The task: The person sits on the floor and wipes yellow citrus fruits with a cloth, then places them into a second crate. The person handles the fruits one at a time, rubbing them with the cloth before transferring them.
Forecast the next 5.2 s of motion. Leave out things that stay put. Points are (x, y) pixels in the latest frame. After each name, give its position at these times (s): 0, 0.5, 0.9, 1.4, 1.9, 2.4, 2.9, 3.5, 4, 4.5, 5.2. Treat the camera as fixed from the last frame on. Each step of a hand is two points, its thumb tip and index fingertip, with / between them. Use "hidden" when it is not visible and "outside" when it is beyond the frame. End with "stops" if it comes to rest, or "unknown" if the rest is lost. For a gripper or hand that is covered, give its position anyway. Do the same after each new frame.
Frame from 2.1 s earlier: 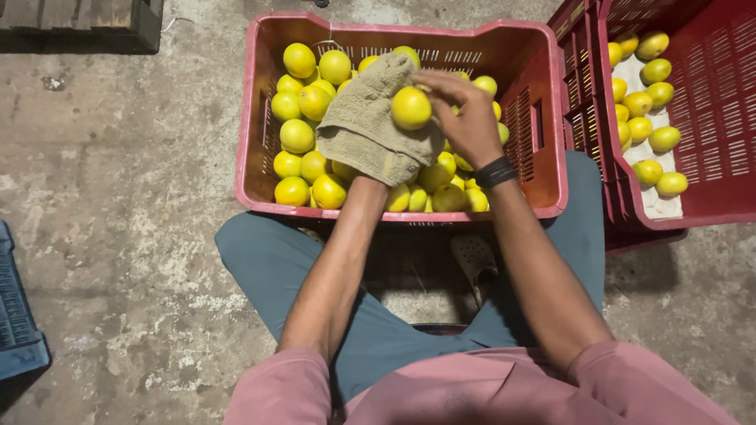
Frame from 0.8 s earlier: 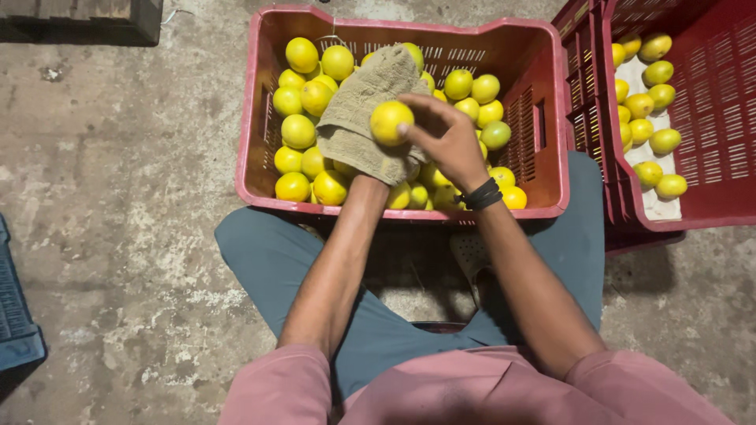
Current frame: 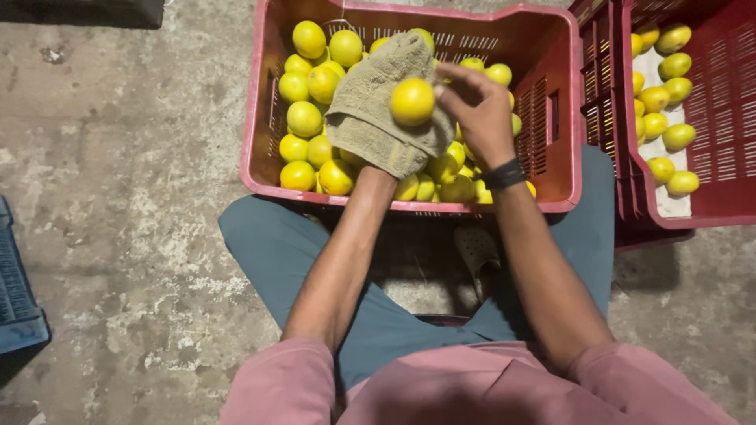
beige cloth: (380, 106) (377, 104) (380, 114) (388, 114) (393, 110) (388, 112) (396, 116) (380, 96) (381, 112) (385, 103) (376, 100)
yellow citrus fruit: (412, 102) (405, 130) (421, 100) (427, 104) (429, 121) (435, 117) (435, 95) (409, 121) (415, 97) (417, 87) (411, 73)
left hand: (421, 112)/(423, 91) (415, 109)/(420, 89) (417, 102)/(425, 81) (429, 114)/(434, 92) (436, 116)/(439, 95) (430, 110)/(437, 93) (428, 107)/(433, 89) (419, 97)/(431, 88) (419, 92)/(429, 79) (419, 94)/(430, 83) (405, 99)/(416, 89)
right hand: (438, 95)/(440, 68) (403, 147)/(401, 111) (410, 125)/(430, 82) (435, 78)/(443, 71) (425, 116)/(427, 95) (418, 132)/(424, 87) (446, 83)/(450, 73) (413, 136)/(414, 98) (409, 125)/(427, 75) (438, 74)/(435, 60) (413, 86)/(422, 49)

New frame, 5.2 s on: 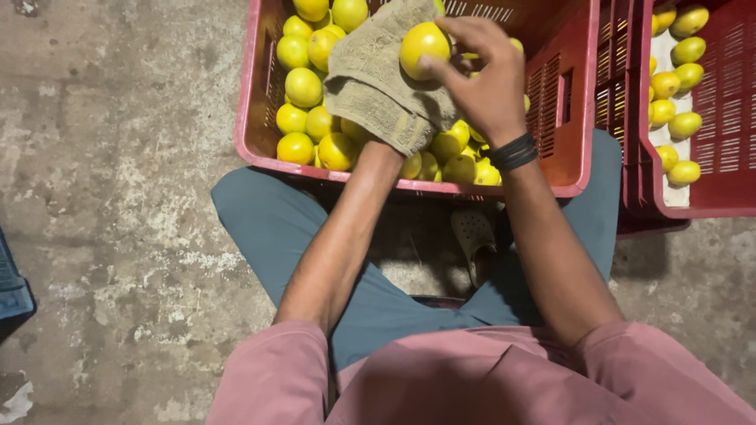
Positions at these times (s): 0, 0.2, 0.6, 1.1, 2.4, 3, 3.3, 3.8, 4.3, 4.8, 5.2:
beige cloth: (383, 78) (389, 87) (393, 86) (393, 90) (394, 76) (402, 84) (414, 83) (442, 73) (481, 73) (429, 58) (449, 57)
yellow citrus fruit: (424, 51) (425, 69) (421, 112) (437, 77) (424, 122) (452, 83) (464, 75) (417, 105) (416, 101) (429, 97) (440, 93)
left hand: (414, 79)/(425, 69) (423, 81)/(437, 69) (430, 83)/(445, 71) (424, 82)/(440, 72) (411, 66)/(433, 55) (408, 77)/(429, 68) (401, 83)/(420, 72) (417, 67)/(423, 65) (407, 78)/(421, 78) (402, 64)/(430, 60) (434, 80)/(441, 67)
right hand: (427, 65)/(439, 23) (420, 103)/(431, 42) (426, 139)/(417, 89) (434, 98)/(446, 53) (422, 148)/(436, 95) (439, 109)/(469, 61) (448, 99)/(483, 54) (452, 102)/(475, 61) (494, 67)/(513, 40) (431, 123)/(436, 83) (470, 60)/(465, 38)

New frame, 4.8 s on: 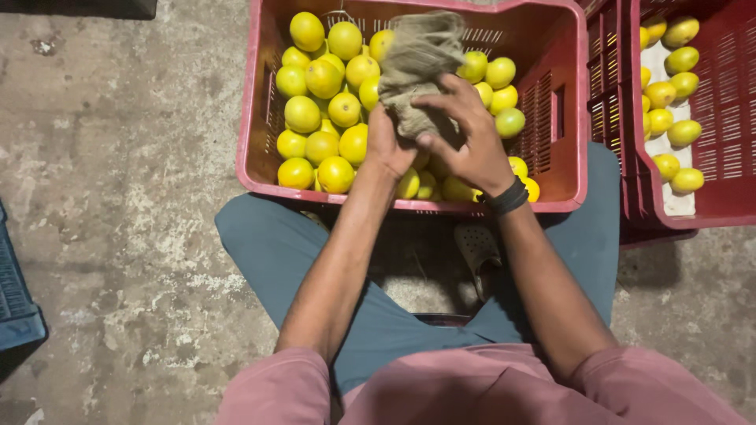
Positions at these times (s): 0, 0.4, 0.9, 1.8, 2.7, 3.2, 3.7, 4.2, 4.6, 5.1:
beige cloth: (419, 73) (439, 72) (431, 83) (453, 93) (434, 100) (413, 93) (419, 91) (330, 64) (334, 80) (381, 98)
yellow citrus fruit: (423, 109) (434, 105) (441, 104) (455, 102) (425, 127) (421, 137) (594, 55) (646, 102) (692, 143) (692, 143)
yellow citrus fruit: hidden hidden hidden hidden hidden hidden hidden (423, 99) (421, 103) (467, 89)
left hand: (395, 79)/(422, 74) (426, 94)/(433, 80) (422, 99)/(436, 84) (464, 121)/(457, 80) (392, 108)/(428, 96) (375, 113)/(410, 94) (370, 102)/(411, 80) (286, 81)/(320, 46) (298, 86)/(335, 59) (340, 92)/(381, 66)
right hand: (424, 136)/(426, 98) (459, 74)/(453, 52) (427, 135)/(443, 89) (491, 82)/(464, 75) (466, 82)/(456, 61) (429, 162)/(417, 117) (556, 90)/(606, 50) (669, 82)/(684, 67) (424, 126)/(410, 86) (460, 109)/(462, 63)

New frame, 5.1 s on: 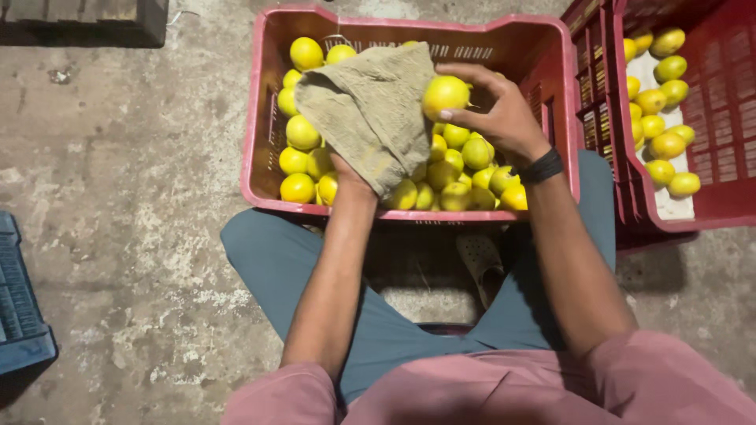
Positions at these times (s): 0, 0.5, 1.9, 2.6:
beige cloth: (372, 112) (395, 113) (393, 129) (405, 128)
yellow citrus fruit: (445, 97) (408, 151) (419, 103) (451, 74)
left hand: (333, 108)/(371, 83) (373, 122)/(411, 106) (369, 118)/(402, 101) (386, 118)/(418, 109)
right hand: (444, 117)/(443, 75) (402, 173)/(400, 129) (413, 131)/(419, 82) (431, 95)/(471, 57)

